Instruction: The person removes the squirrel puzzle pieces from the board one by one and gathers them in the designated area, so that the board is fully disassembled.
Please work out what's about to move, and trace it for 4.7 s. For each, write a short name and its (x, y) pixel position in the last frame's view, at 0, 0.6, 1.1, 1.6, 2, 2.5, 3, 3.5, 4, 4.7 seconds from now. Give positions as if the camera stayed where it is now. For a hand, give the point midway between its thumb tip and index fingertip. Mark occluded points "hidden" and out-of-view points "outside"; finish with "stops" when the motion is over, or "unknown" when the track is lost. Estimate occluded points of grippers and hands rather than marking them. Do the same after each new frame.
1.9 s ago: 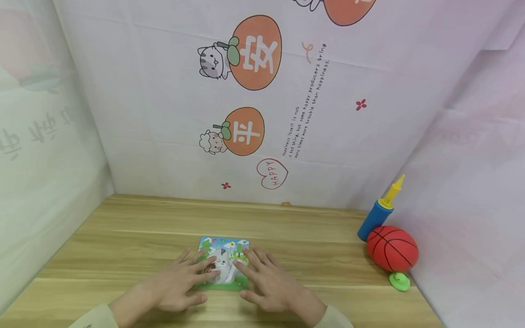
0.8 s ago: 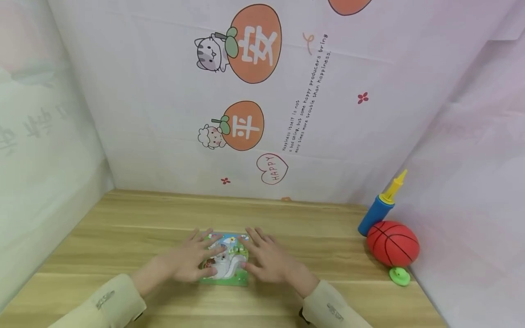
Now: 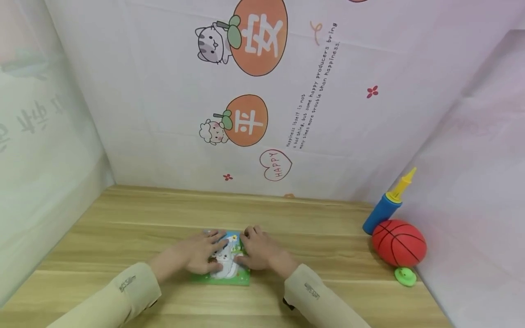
puzzle piece with green trees and sky: hidden hidden hidden hidden (238, 248) (239, 247) (249, 243) (293, 246) (299, 247) (300, 247)
left hand: (231, 253) (228, 266) unknown
right hand: (242, 246) (242, 254) (241, 255) (240, 256) (239, 254) (238, 252) (253, 240) (296, 244) (303, 245) (242, 250)

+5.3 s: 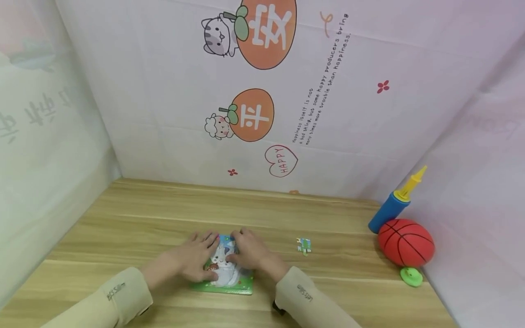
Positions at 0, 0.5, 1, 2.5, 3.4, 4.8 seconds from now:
puzzle piece with blue sky: (229, 242) (228, 243) (228, 243) (280, 243) stops
right hand: (233, 247) (233, 248) (235, 245) (283, 242) (217, 249) (216, 250)

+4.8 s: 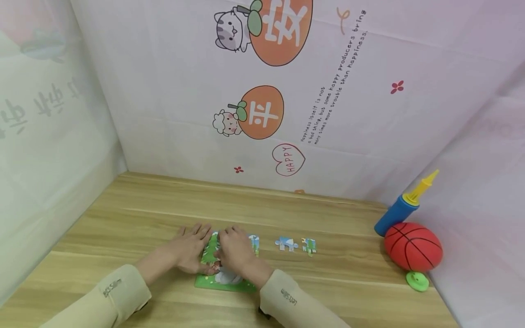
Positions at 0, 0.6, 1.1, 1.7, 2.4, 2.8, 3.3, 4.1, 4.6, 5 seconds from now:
puzzle piece with treetop and pink flower: (215, 241) (212, 242) (214, 241) (215, 242) (265, 232) (269, 240) stops
right hand: (222, 248) (220, 246) (221, 248) (219, 243) (264, 229) (271, 238) (269, 240) (266, 225) (248, 268) (248, 266)

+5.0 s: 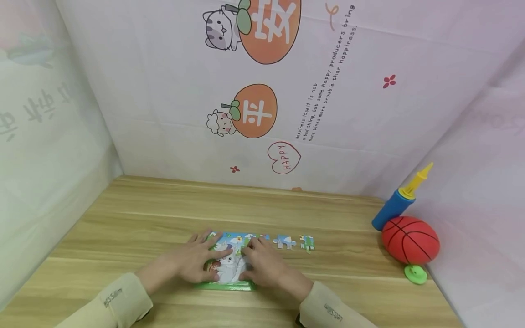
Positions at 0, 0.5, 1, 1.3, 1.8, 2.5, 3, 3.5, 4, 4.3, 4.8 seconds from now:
puzzle piece with squirrel tail top: (244, 257) (244, 258) (242, 257) (245, 254) (245, 259) (265, 247) (305, 266) stops
right hand: (245, 265) (244, 264) (244, 261) (247, 256) (248, 262) (270, 247) (310, 262) (312, 262) (271, 245) (237, 255) (232, 259)

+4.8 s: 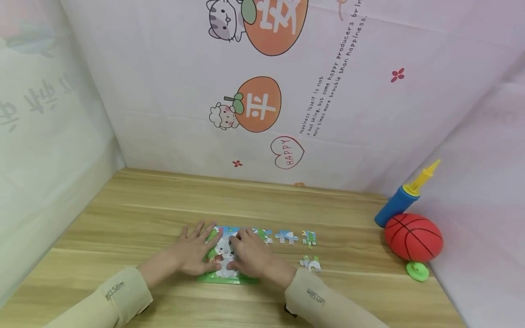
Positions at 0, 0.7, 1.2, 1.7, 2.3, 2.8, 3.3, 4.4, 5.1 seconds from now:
puzzle piece with squirrel face: (230, 251) (228, 248) (253, 242) (287, 262) stops
puzzle piece with brown acorn: hidden hidden (218, 256) (218, 256) (218, 256) (218, 256) (210, 253) (207, 253) (267, 252)
right hand: (234, 254) (232, 250) (253, 241) (291, 252) (291, 258) (256, 245) (219, 260) (215, 258) (274, 251)

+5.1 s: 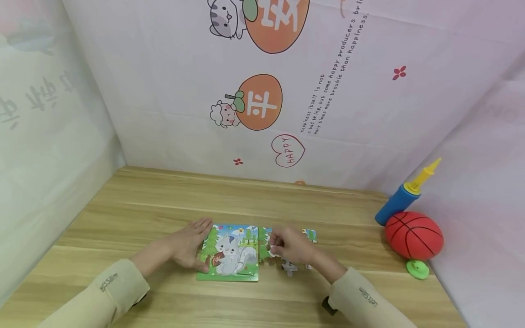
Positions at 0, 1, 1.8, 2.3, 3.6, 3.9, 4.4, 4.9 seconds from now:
puzzle piece with brown acorn: (267, 250) (267, 260) hidden hidden (268, 261) (268, 261) (268, 261) hidden
puzzle piece with tail base and grass: (248, 269) (248, 269) (247, 265) (249, 262) (319, 291) (320, 291) (318, 297) hidden
left hand: (217, 247) (217, 247) (234, 245) unknown
right hand: (275, 249) (272, 255) (250, 261) (249, 263) (321, 286) (321, 286) (305, 267) (239, 261)

